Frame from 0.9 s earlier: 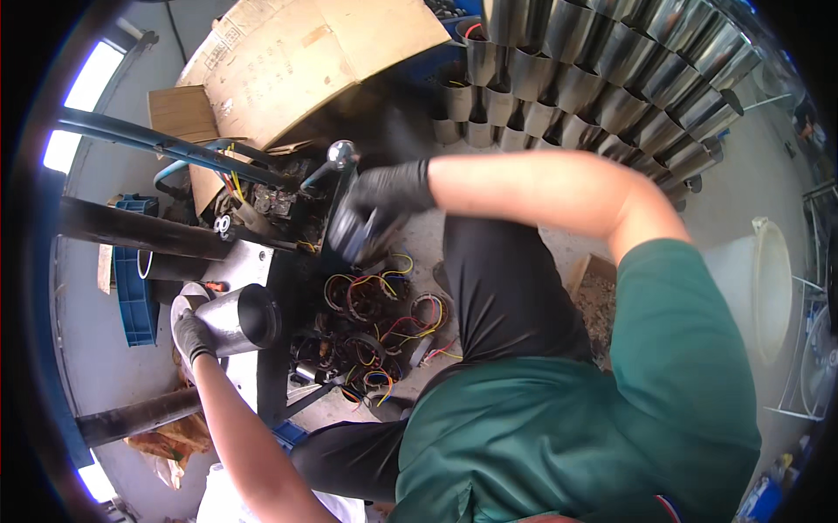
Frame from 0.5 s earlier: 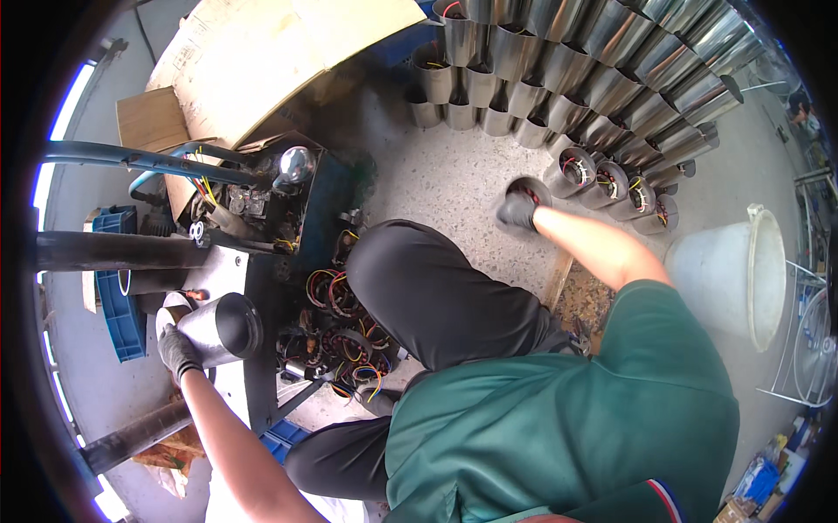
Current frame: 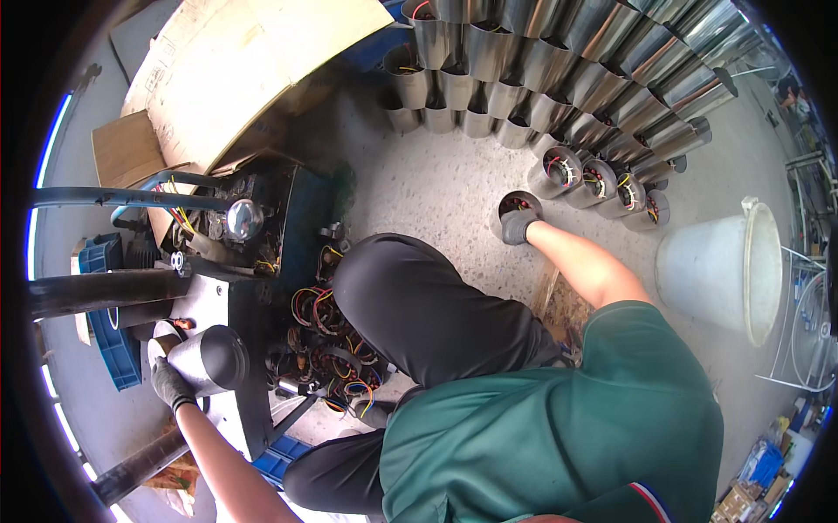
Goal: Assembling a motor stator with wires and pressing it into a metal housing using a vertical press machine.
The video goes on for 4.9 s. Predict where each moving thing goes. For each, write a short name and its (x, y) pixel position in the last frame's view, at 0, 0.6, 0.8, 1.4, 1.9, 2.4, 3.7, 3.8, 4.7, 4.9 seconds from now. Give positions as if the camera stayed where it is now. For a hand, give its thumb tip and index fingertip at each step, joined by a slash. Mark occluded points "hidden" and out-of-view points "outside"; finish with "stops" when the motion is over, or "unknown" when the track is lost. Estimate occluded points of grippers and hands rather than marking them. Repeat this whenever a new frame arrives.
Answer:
steel housing with wired stator inside: (516, 216) (525, 151) (520, 152) hidden hidden hidden hidden hidden hidden hidden
empty steel cylindrical housing: (207, 361) (209, 357) (211, 360) (228, 326) (219, 321) (143, 314) (155, 333) (151, 327) (166, 371) (166, 370)
left hand: (158, 348)/(165, 350) (158, 350)/(166, 353) (158, 356)/(165, 358) (196, 373)/(197, 371) (203, 361)/(215, 334) (160, 383)/(149, 335) (182, 409)/(186, 392) (175, 401)/(179, 384) (163, 442)/(174, 427) (164, 434)/(171, 419)
right hand: (511, 231)/(514, 231) (518, 162)/(515, 157) (508, 162)/(507, 150) (293, 287)/(280, 266) (211, 381)/(205, 366) (165, 398)/(141, 380) (139, 377)/(125, 358) (130, 364)/(118, 351) (258, 389)/(246, 384) (340, 361)/(332, 340)

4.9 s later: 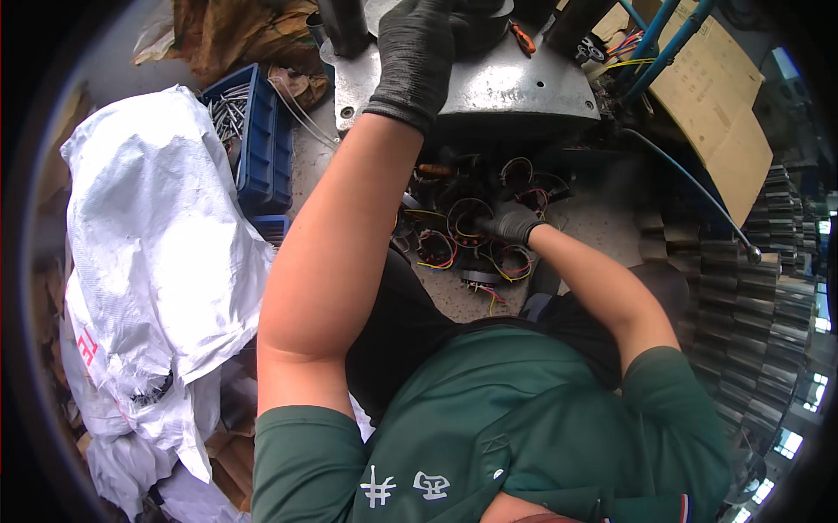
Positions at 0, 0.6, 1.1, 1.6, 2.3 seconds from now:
empty steel cylindrical housing: (474, 4) outside stops
motor stator with colored wires: (470, 221) (521, 169) (541, 131) (554, 140) (550, 143)
left hand: outside/(458, 3) (530, 129)/(510, 76) (525, 135)/(533, 102) (544, 137)/(558, 102) (539, 146)/(550, 108)
right hand: (474, 222)/(479, 204) (537, 175)/(542, 142) (581, 152)/(577, 134) (598, 142)/(592, 148) (596, 147)/(593, 145)

